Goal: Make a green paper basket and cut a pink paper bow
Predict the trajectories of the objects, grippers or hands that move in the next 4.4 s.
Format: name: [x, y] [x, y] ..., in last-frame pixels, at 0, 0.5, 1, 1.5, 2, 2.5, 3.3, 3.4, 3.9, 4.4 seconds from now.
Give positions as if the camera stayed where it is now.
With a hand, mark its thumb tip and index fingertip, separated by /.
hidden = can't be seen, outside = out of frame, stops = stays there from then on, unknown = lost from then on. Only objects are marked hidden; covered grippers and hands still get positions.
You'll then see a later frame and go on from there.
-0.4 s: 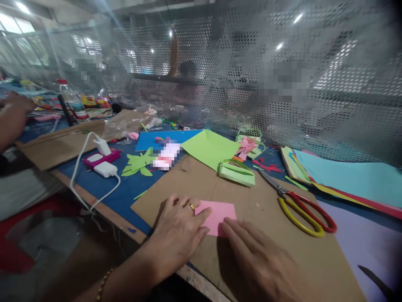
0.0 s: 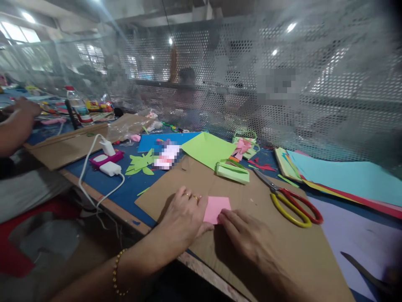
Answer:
folded pink paper: [215, 210] [220, 222] [212, 231] [212, 223] [213, 222] [213, 222] [213, 221] [213, 221] [213, 224] [214, 229]
left hand: [211, 225]/[205, 200] [198, 208]/[210, 206] [198, 238]/[205, 239] [196, 231]/[205, 233] [195, 227]/[201, 233] [195, 226]/[199, 233] [196, 227]/[201, 231] [196, 227]/[201, 232] [194, 228]/[200, 235] [192, 231]/[201, 237]
right hand: [228, 225]/[217, 220] [238, 247]/[224, 238] [225, 254]/[212, 244] [229, 237]/[221, 245] [227, 234]/[221, 245] [226, 236]/[218, 242] [225, 233]/[223, 245] [224, 233]/[222, 244] [228, 236]/[221, 245] [235, 234]/[221, 236]

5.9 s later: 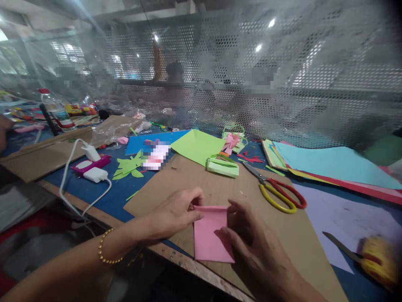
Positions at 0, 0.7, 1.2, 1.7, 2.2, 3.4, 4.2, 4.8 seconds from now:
folded pink paper: [212, 234] [235, 217] [220, 228] [221, 219] [221, 220] [222, 225] [217, 223] [218, 218]
left hand: [199, 213]/[199, 209] [212, 206]/[223, 211] [203, 231]/[212, 235] [210, 219]/[215, 217] [206, 227]/[215, 219] [208, 227]/[217, 232] [197, 225]/[204, 230] [201, 209]/[202, 211]
right hand: [226, 225]/[227, 206] [246, 224]/[239, 221] [239, 249]/[225, 245] [226, 226]/[231, 240] [230, 226]/[229, 238] [236, 236]/[227, 233] [240, 237]/[229, 234] [230, 217]/[231, 224]

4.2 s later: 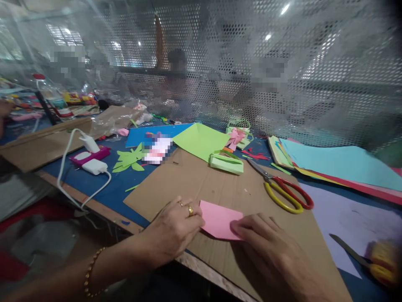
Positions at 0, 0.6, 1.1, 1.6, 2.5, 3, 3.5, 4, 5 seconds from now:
folded pink paper: [220, 221] [221, 215] [219, 215] [219, 214] [220, 215] [221, 215] [221, 216] [222, 216] [246, 227]
left hand: [200, 223]/[206, 228] [204, 205]/[205, 207] [201, 205]/[205, 191] [200, 206]/[205, 198] [200, 213]/[206, 212] [208, 226]/[217, 210] [209, 227]/[216, 213] [221, 240]/[218, 214] [255, 229]/[251, 232]
right hand: [245, 237]/[233, 232] [234, 215]/[234, 221] [233, 212]/[235, 221] [234, 213]/[234, 221] [234, 213]/[234, 221] [234, 212]/[234, 220] [235, 213]/[235, 220] [235, 213]/[236, 217] [260, 239]/[258, 235]

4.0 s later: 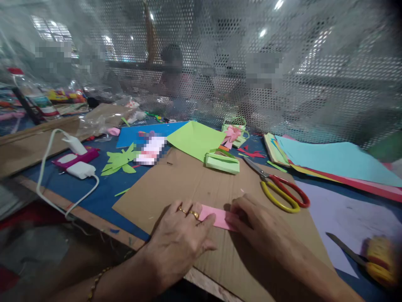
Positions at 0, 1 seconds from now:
folded pink paper: [218, 218] [242, 231]
left hand: [217, 244]/[213, 217] [251, 235]/[247, 237]
right hand: [231, 214]/[232, 219] [257, 245]/[254, 239]

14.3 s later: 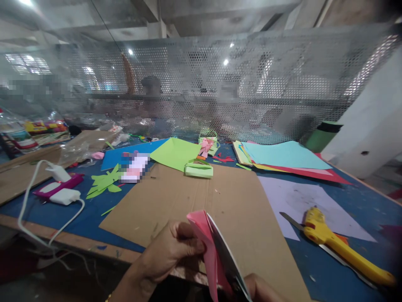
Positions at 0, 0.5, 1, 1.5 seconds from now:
folded pink paper: [208, 252] [208, 251] [207, 236] [210, 193]
scissors with red and yellow handles: hidden hidden [265, 244] [249, 203]
left hand: [211, 245]/[209, 246] [209, 245]/[206, 249] [207, 228]/[206, 237] [214, 192]/[209, 199]

